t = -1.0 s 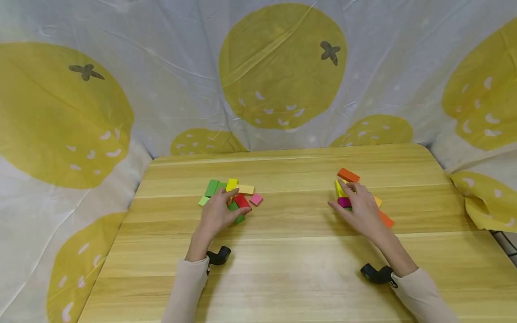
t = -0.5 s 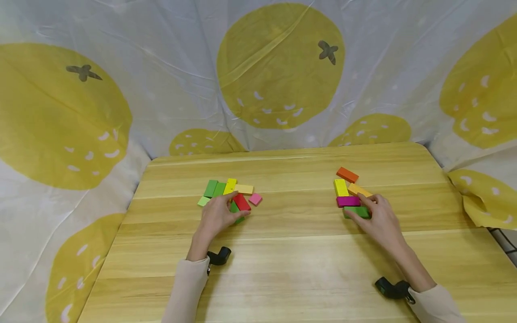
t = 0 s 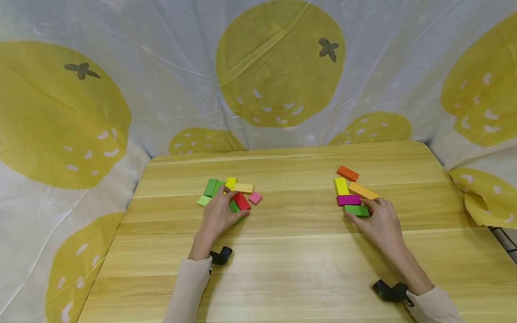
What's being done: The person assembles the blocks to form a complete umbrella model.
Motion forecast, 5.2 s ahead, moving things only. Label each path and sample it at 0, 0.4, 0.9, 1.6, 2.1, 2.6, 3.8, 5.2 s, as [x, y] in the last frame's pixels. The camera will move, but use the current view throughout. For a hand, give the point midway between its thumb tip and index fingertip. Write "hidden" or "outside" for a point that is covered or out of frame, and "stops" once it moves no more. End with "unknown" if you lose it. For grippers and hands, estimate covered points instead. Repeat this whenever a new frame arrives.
red block: [242, 202] [242, 201] [243, 202] [243, 202] [245, 202] [255, 200] [285, 185] [286, 186]
green block: [356, 211] [355, 210] [354, 209] [354, 208] [353, 208] [339, 210] [291, 210] [288, 206]
left hand: [238, 204] [239, 203] [240, 203] [241, 202] [242, 202] [252, 201] [282, 184] [281, 185]
right hand: [350, 208] [350, 210] [353, 211] [351, 210] [349, 210] [334, 212] [286, 212] [284, 208]

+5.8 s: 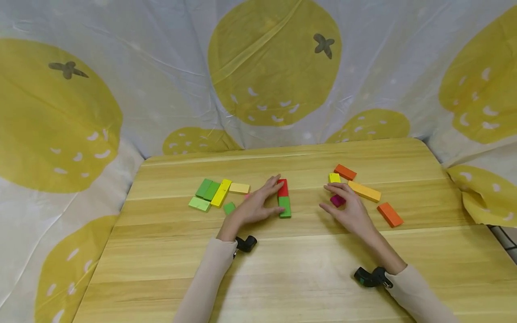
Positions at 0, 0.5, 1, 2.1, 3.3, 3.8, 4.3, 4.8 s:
magenta block: [338, 200] [342, 197] [341, 197] [292, 228] stops
right hand: [318, 197] [338, 199] [336, 199] [285, 232] [284, 232] [285, 230] [331, 188] [353, 187]

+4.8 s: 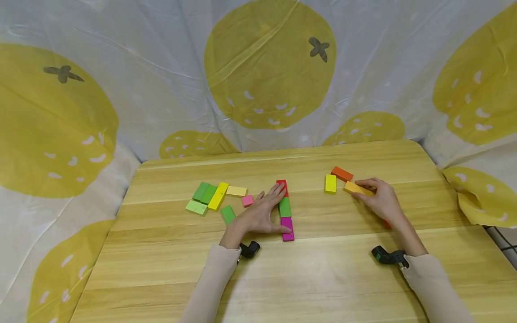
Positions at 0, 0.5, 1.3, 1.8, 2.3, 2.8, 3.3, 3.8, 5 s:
red block: [283, 189] [284, 190] [287, 197] [289, 200] stops
green block: [285, 209] [285, 210] [289, 220] stops
magenta block: [288, 229] [288, 231] [291, 243] stops
long light orange block: [359, 190] [358, 189] [323, 185] [302, 187] stops
right hand: [350, 189] [349, 188] [314, 185] [294, 187] [291, 188] [290, 188] [291, 188] [290, 188] [287, 212]

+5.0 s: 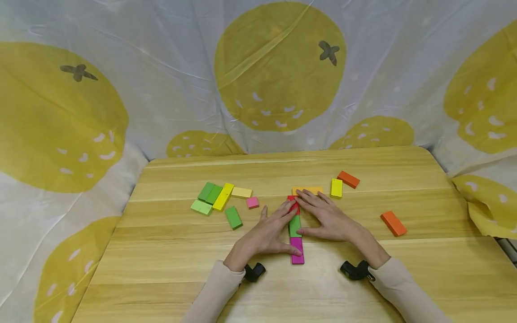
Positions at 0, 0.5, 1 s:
left hand: [294, 231] [277, 207] [233, 188]

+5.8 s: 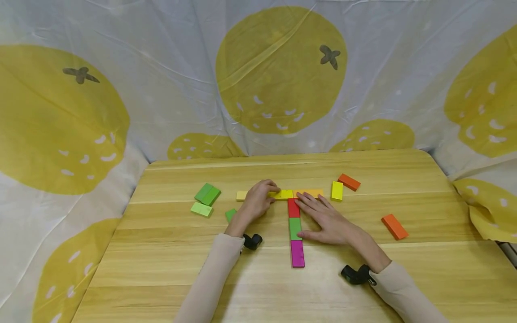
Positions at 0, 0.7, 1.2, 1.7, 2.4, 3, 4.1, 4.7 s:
left hand: [273, 196] [272, 196] [282, 199] [298, 220] stops

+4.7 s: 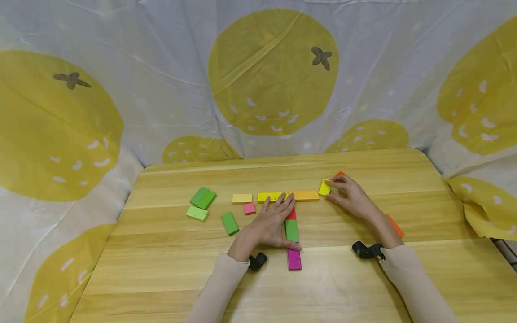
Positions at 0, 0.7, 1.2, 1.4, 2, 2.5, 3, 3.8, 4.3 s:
right hand: [322, 189] [322, 190] [321, 189] [326, 185] [343, 182] [343, 184] [343, 182] [338, 180] [338, 178]

